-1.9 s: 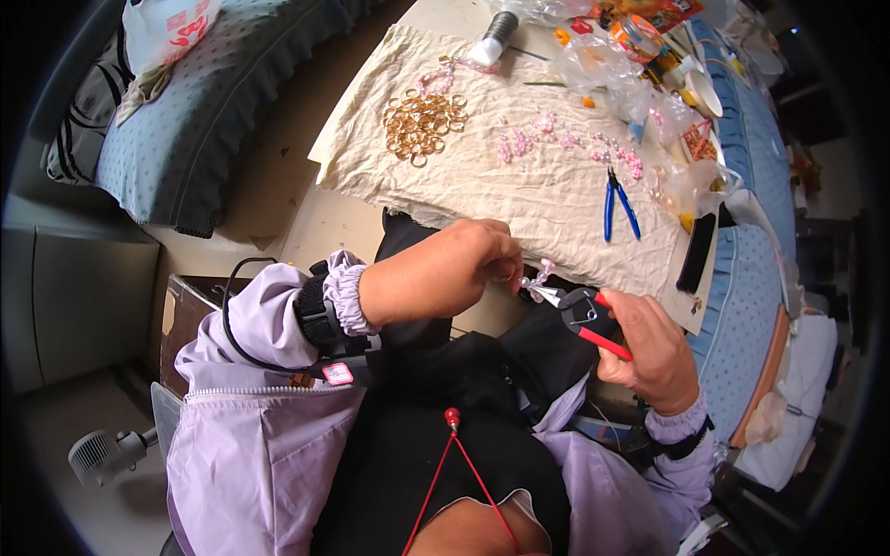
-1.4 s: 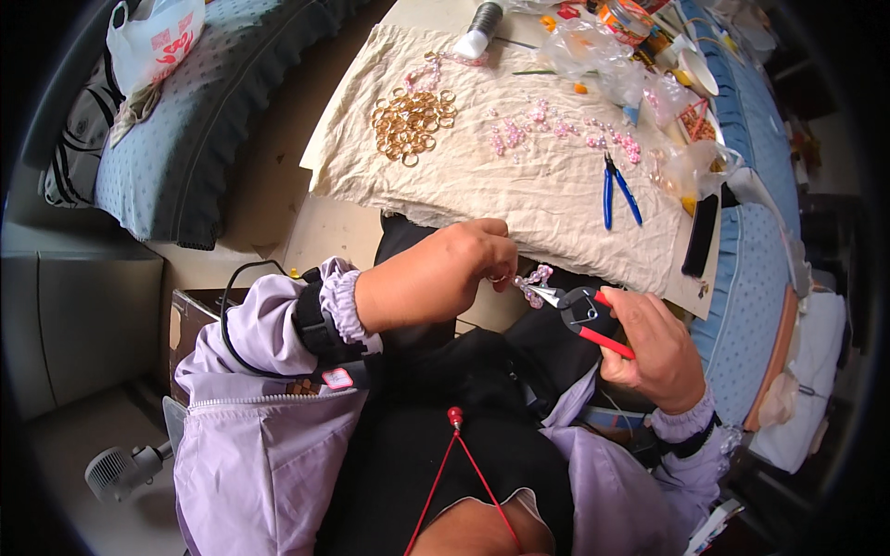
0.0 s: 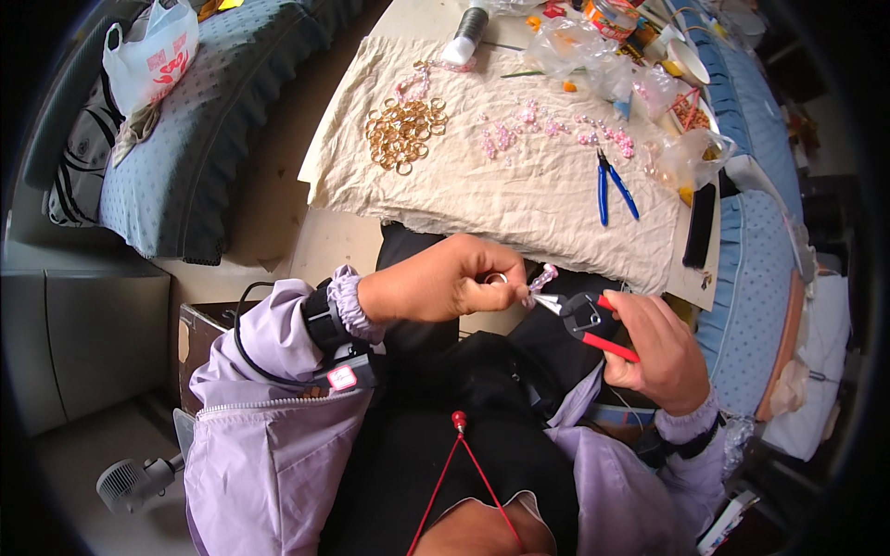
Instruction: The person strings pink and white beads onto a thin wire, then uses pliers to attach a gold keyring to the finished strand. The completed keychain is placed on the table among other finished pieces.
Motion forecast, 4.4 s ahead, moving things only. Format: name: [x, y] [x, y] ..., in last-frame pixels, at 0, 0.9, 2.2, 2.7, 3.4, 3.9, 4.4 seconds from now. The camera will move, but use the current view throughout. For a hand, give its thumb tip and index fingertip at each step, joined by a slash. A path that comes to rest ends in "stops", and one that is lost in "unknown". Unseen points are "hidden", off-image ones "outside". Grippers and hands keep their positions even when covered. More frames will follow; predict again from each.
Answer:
pink beaded keychain with gold ring: [537, 284] [524, 267] [519, 278] [511, 272] [512, 273] [512, 267] [517, 264]
red-handled pliers: [585, 317] [561, 229] [590, 189] [577, 254] [575, 270] [569, 265] [638, 210]
left hand: [520, 291]/[512, 301] [527, 251]/[521, 260] [529, 248]/[535, 242] [512, 236]/[516, 231] [521, 243]/[525, 235] [515, 239]/[520, 238] [511, 237]/[515, 236]
right hand: [613, 345]/[615, 290] [532, 251]/[532, 210] [552, 220]/[551, 193] [565, 272]/[575, 231] [569, 292]/[575, 256] [562, 284]/[571, 260] [625, 227]/[651, 202]

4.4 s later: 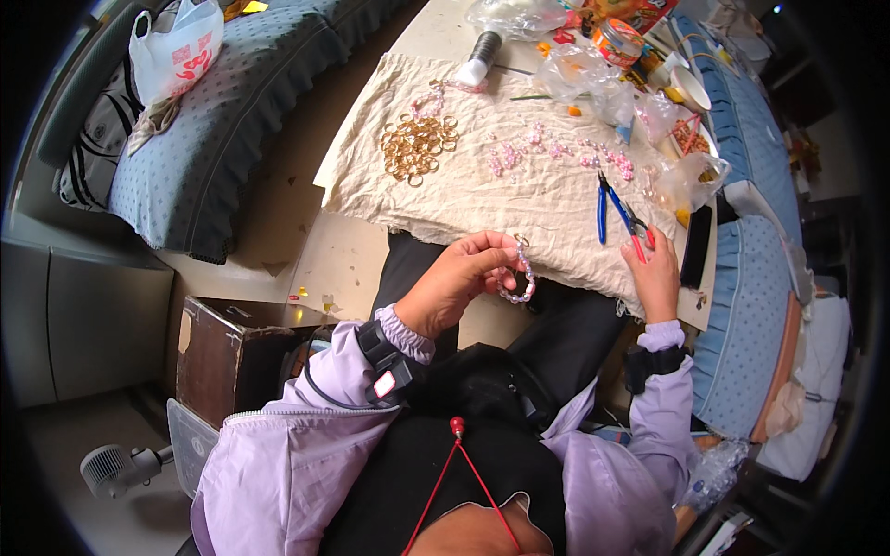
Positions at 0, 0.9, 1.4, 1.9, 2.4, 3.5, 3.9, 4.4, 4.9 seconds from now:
pink beaded keychain with gold ring: [517, 277] [520, 279] [511, 293] [502, 284] [497, 275] [501, 274] [493, 268] [490, 267] [482, 253]
blue-handled wire cutters: [610, 203] [610, 203] [610, 203] [610, 203] [613, 201] [568, 229] [535, 253] [528, 258] [521, 254]
left hand: [513, 250]/[517, 250] [519, 268]/[526, 245] [524, 276]/[530, 274] [512, 256]/[518, 263] [495, 233]/[504, 244] [502, 233]/[507, 239] [501, 229]/[506, 235] [499, 239]/[506, 238] [495, 242]/[497, 235]
right hand: [623, 247]/[649, 224] [535, 270]/[537, 258] [530, 267]/[535, 267] [572, 207]/[601, 194] [609, 212]/[615, 194] [542, 230]/[557, 207] [517, 276]/[539, 242] [512, 277]/[540, 247] [509, 268]/[540, 248]

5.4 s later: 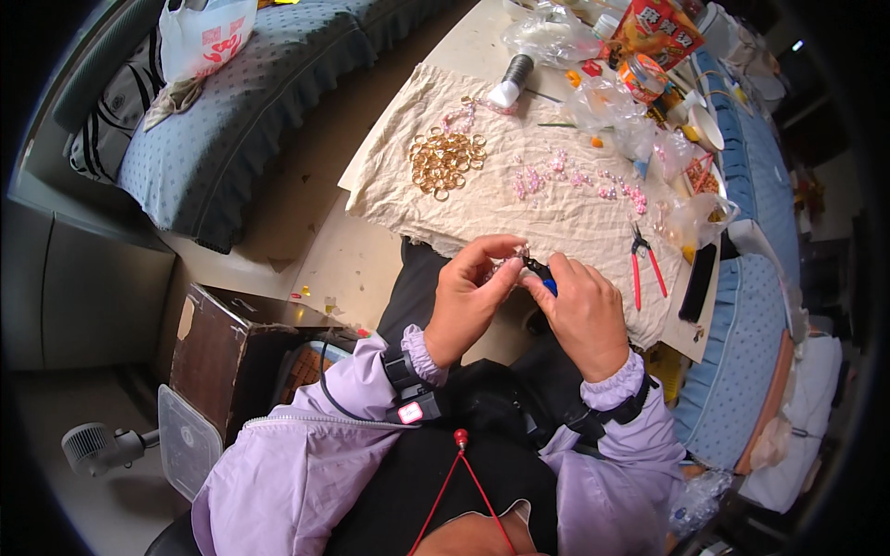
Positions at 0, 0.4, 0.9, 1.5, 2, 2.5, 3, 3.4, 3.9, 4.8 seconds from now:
pink beaded keychain with gold ring: [509, 264] [521, 291] [516, 287] [525, 298] [514, 304] [505, 303] [507, 302] [510, 298] [529, 282] [530, 290]
blue-handled wire cutters: [544, 277] [553, 277] [549, 299] [579, 266] [572, 275] [554, 291] [549, 291] [546, 288] [560, 290] [564, 294]
left hand: [517, 262]/[519, 246] [525, 270]/[528, 249] [524, 272]/[521, 248] [534, 281]/[552, 280] [533, 282]/[542, 287] [516, 259]/[525, 265] [511, 256]/[529, 266] [519, 262]/[534, 264] [532, 281]/[540, 256] [532, 298]/[532, 272]
right hand: [523, 284]/[556, 279] [532, 282]/[560, 276] [541, 301]/[534, 269] [538, 270]/[553, 265] [533, 273]/[546, 272] [557, 298]/[563, 275] [554, 299]/[560, 283] [557, 293]/[560, 283] [558, 293]/[566, 283] [582, 292]/[579, 283]

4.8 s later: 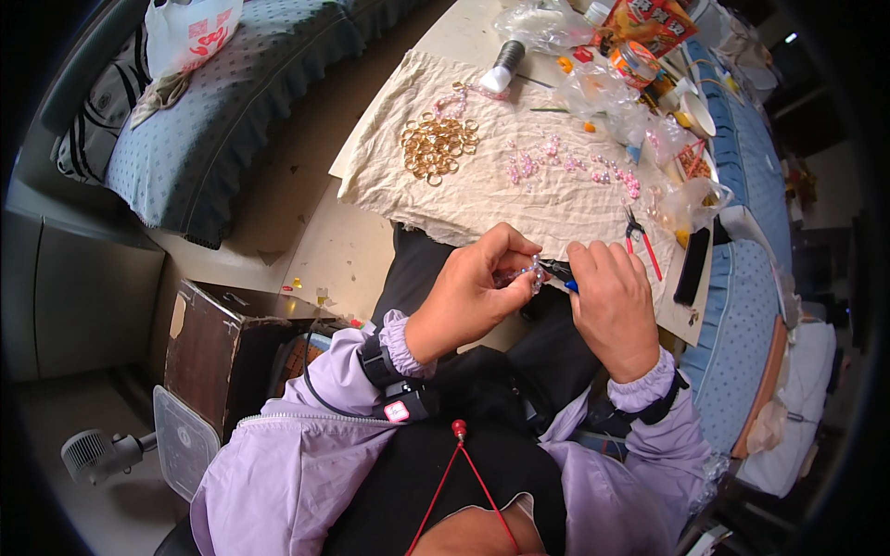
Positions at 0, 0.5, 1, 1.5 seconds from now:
pink beaded keychain with gold ring: [527, 274] [537, 281] [530, 279] [469, 170]
blue-handled wire cutters: [565, 275] [565, 280] [595, 245] [634, 237]
left hand: [529, 282]/[528, 256] [528, 281]/[531, 260] [530, 272]/[541, 251] [466, 153]/[473, 150]
right hand: [580, 275]/[577, 266] [584, 276]/[584, 277] [583, 247]/[604, 245] [624, 241]/[640, 235]

